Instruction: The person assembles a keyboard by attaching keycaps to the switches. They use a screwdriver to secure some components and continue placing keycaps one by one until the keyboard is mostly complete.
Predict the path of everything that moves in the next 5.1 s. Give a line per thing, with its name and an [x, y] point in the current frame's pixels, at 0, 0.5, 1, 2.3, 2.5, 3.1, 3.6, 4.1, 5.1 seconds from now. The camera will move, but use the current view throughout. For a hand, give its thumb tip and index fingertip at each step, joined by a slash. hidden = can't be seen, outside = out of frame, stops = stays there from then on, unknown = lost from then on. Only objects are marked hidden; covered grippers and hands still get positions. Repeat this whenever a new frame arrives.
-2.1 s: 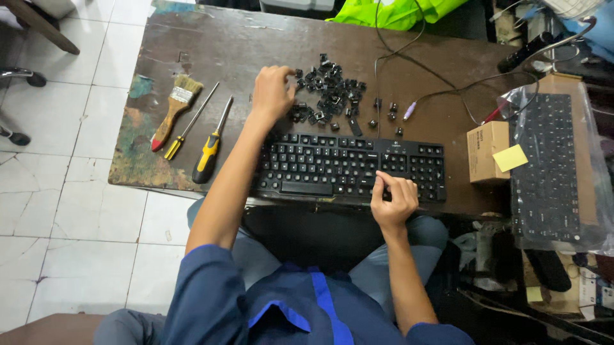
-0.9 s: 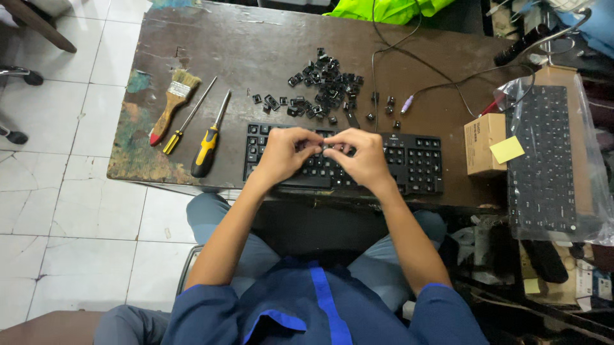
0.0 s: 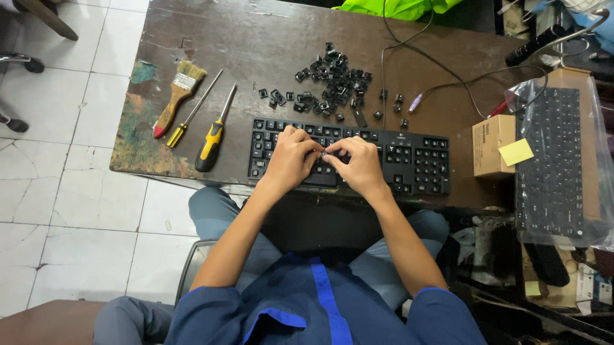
black keycap: hidden hidden hidden hidden hidden [339, 127] [344, 135] [354, 157] [327, 129]
left hand: [318, 154]/[320, 151] [322, 158]/[325, 145] [321, 156]/[323, 148] [321, 129]/[318, 131] [303, 75]/[295, 66] [336, 124]/[338, 118] [345, 144]/[343, 126] [332, 168]/[333, 156] [341, 234]/[342, 234]
right hand: [326, 157]/[327, 150] [327, 156]/[326, 142] [328, 153]/[327, 147] [329, 154]/[327, 152] [341, 153]/[339, 147] [345, 132]/[345, 118] [349, 140]/[351, 128] [351, 165]/[356, 152] [330, 133]/[327, 128]

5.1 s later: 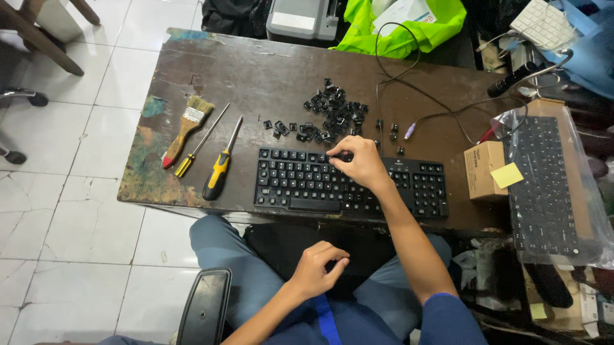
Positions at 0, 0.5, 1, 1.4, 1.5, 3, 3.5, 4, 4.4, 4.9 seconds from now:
left hand: [346, 259]/[347, 259] [347, 262]/[348, 260] [328, 198]/[328, 196] [325, 160]/[326, 153] [326, 160]/[326, 156] [326, 163]/[323, 157] [326, 161]/[326, 155] [326, 161]/[328, 155] [325, 159]/[328, 153] [324, 158]/[324, 160]

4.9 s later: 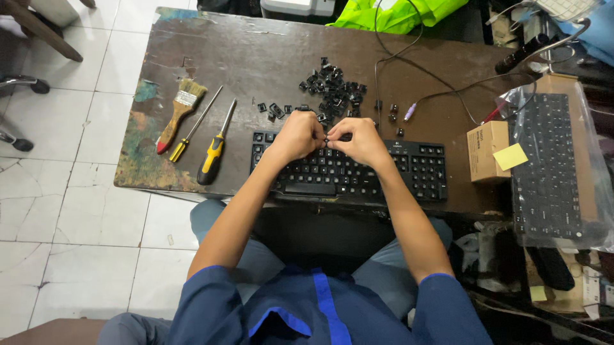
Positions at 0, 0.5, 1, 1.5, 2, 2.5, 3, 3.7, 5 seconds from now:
black keycap: [262, 107] [279, 113] [297, 119] [319, 147] [333, 160] [331, 162] hidden hidden hidden
black keycap: hidden hidden hidden hidden hidden hidden hidden [327, 115] [346, 161]
left hand: [321, 142]/[322, 144] [274, 113]/[275, 103] [291, 123]/[296, 113] [319, 156]/[317, 138] [328, 167]/[331, 158] [329, 162]/[329, 164] [330, 155]/[330, 159] [324, 114]/[328, 117] [341, 167]/[343, 158]
right hand: [328, 146]/[330, 141] [336, 136]/[335, 135] [335, 139]/[333, 131] [321, 154]/[324, 139] [338, 164]/[337, 158] [336, 165]/[336, 163] [338, 164]/[337, 163] [353, 135]/[352, 124] [349, 166]/[349, 157]

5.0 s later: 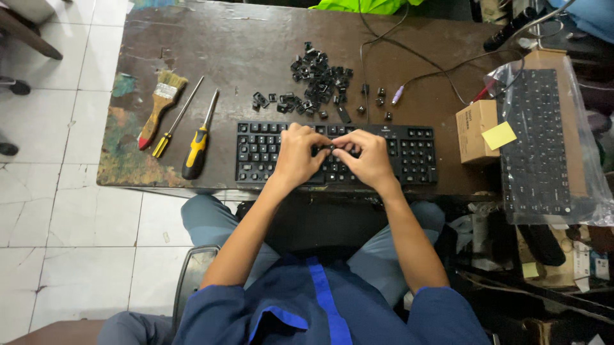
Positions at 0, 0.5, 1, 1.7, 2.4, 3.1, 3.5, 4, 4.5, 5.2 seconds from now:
left hand: [327, 153]/[329, 144] [323, 154]/[325, 151] [320, 152]/[323, 154] [293, 76]/[290, 77] [313, 133]/[317, 118] [318, 125]/[322, 118] [316, 133]/[317, 128] [319, 132]/[319, 130] [320, 134]/[318, 133] [299, 71]/[300, 76]
right hand: [335, 152]/[334, 143] [334, 151]/[331, 146] [336, 149]/[332, 149] [350, 134]/[348, 130] [322, 127]/[320, 117] [326, 126]/[325, 116] [325, 132]/[323, 124] [325, 132]/[324, 126] [326, 131]/[326, 130] [358, 121]/[358, 114]

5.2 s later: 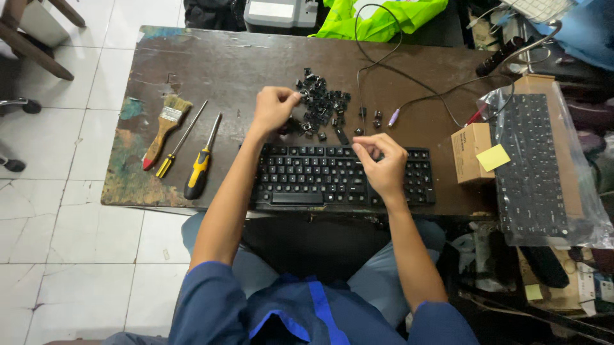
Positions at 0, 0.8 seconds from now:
black keycap: [300, 97] [318, 147]
left hand: [298, 95]/[299, 101] [317, 153]/[315, 137]
right hand: [354, 145]/[354, 138] [320, 151]/[322, 139]

